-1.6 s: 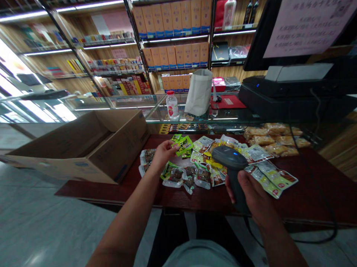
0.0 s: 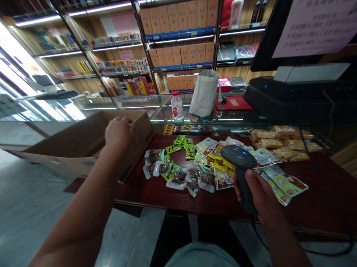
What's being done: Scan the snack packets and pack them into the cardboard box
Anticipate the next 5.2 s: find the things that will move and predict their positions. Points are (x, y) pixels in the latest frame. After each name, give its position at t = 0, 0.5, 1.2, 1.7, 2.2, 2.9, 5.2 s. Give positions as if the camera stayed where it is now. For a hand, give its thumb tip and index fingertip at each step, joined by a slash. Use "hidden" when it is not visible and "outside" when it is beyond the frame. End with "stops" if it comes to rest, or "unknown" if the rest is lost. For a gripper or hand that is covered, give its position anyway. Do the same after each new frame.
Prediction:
gray handheld barcode scanner: (240, 163) (247, 164) (211, 154) (210, 153) (226, 153) (231, 156) (235, 159)
green snack packet: (173, 148) (177, 144) (184, 137) (173, 131) hidden hidden hidden
right hand: (245, 168)/(237, 181) (252, 171)/(242, 181) (215, 159)/(213, 173) (215, 160)/(213, 173) (230, 157)/(224, 169) (235, 161)/(228, 172) (239, 163)/(232, 176)

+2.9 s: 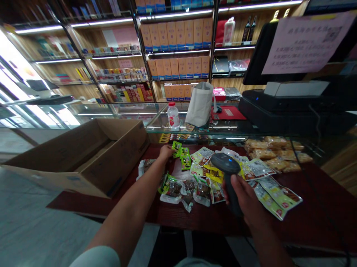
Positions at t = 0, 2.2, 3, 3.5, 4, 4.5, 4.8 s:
gray handheld barcode scanner: (227, 169) (231, 172) (216, 172) (206, 173) (213, 173) (226, 171) (232, 173)
green snack packet: (177, 154) (174, 152) (175, 147) (175, 146) (137, 130) hidden hidden
left hand: (179, 151)/(174, 151) (176, 153)/(172, 154) (173, 147)/(167, 147) (173, 147)/(169, 147) (131, 133)/(130, 134) (123, 140)/(121, 136) (187, 163)/(183, 160)
right hand: (231, 174)/(225, 186) (235, 178)/(228, 190) (224, 178)/(214, 192) (213, 179)/(208, 196) (219, 180)/(213, 195) (232, 175)/(222, 185) (239, 178)/(226, 184)

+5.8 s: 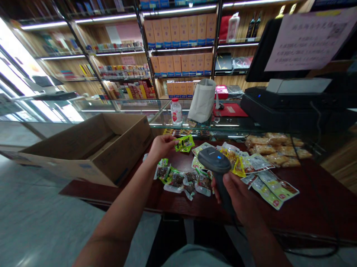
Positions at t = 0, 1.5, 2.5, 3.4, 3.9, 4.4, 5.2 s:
gray handheld barcode scanner: (216, 165) (241, 166) (212, 165) (226, 167) (242, 166) (252, 164) (229, 167)
green snack packet: hidden (187, 146) (177, 141) (108, 134) hidden hidden hidden
green snack packet: (167, 176) (167, 176) (167, 176) (167, 176) (167, 176) (167, 176) (171, 162)
left hand: (180, 142)/(176, 143) (191, 150)/(186, 149) (176, 141)/(169, 143) (102, 133)/(99, 135) (163, 176)/(159, 169) (156, 174)/(154, 170) (166, 164)/(164, 168)
right hand: (223, 173)/(216, 187) (247, 172)/(235, 180) (220, 171)/(213, 187) (232, 173)/(224, 184) (247, 170)/(238, 179) (258, 170)/(246, 176) (235, 172)/(227, 182)

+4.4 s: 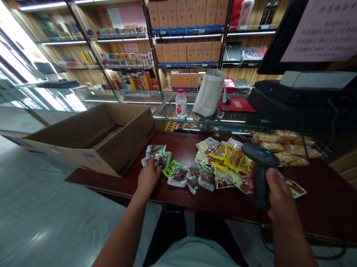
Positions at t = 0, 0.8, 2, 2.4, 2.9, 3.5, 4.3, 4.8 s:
gray handheld barcode scanner: (261, 162) (236, 163) (231, 165) (235, 164) (233, 166) (234, 167) (234, 168) (231, 167)
green snack packet: (170, 168) (175, 156) (111, 122) hidden hidden hidden hidden hidden
green snack packet: (168, 157) (168, 157) (168, 157) (169, 158) (167, 150) (174, 150) (178, 147) (180, 145)
left hand: (159, 167)/(156, 162) (169, 157)/(167, 161) (103, 118)/(97, 123) (168, 168)/(172, 157) (166, 150)/(164, 151) (174, 163)/(174, 156) (177, 151)/(179, 146) (185, 149)/(180, 143)
right hand: (267, 168)/(252, 173) (242, 169)/(232, 178) (235, 172)/(229, 182) (241, 170)/(234, 181) (239, 173)/(231, 182) (240, 173)/(233, 183) (240, 175)/(232, 186) (236, 173)/(230, 185)

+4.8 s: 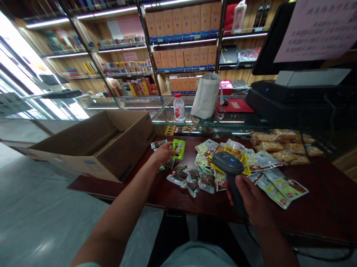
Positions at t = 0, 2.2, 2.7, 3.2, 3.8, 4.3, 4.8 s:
gray handheld barcode scanner: (229, 168) (214, 179) (215, 173) (212, 169) (205, 170) (203, 166) (204, 167)
clear packet of brown snack: (150, 170) (150, 170) (151, 171) (148, 172) (159, 165) (174, 148) (175, 149)
left hand: (184, 151)/(179, 146) (108, 143)/(108, 136) (148, 172)/(145, 168) (151, 177)/(144, 175) (160, 172)/(153, 168) (168, 154)/(166, 154) (168, 154)/(167, 155)
right hand: (234, 174)/(229, 186) (220, 186)/(213, 200) (220, 180)/(215, 191) (217, 174)/(210, 185) (210, 175)/(205, 189) stops

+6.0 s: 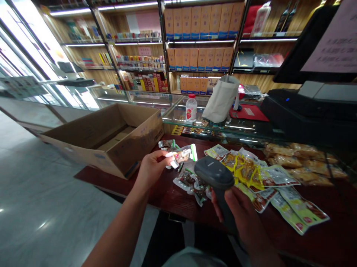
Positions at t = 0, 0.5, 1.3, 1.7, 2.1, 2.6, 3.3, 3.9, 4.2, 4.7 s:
gray handheld barcode scanner: (216, 180) (215, 179) (274, 166) (275, 165) (256, 169) (229, 177) (210, 180) (208, 180) (207, 178) (211, 177)
clear packet of brown snack: (175, 164) (175, 164) (175, 164) (177, 164) (177, 162) (180, 165) (173, 158) (172, 157) (171, 157) (160, 149)
left hand: (174, 159)/(174, 159) (175, 160)/(174, 161) (123, 131)/(119, 129) (177, 165)/(172, 163) (175, 167)/(171, 162) (177, 163)/(172, 164) (170, 165)/(166, 168) (170, 164)/(167, 167) (170, 165)/(167, 166) (151, 155)/(148, 158)
right hand: (223, 187)/(216, 204) (221, 187)/(214, 202) (285, 173)/(263, 167) (287, 172)/(263, 166) (264, 176)/(247, 174) (236, 182)/(222, 185) (217, 185)/(207, 203) (215, 186)/(206, 202) (214, 185)/(210, 206) (217, 184)/(211, 200)

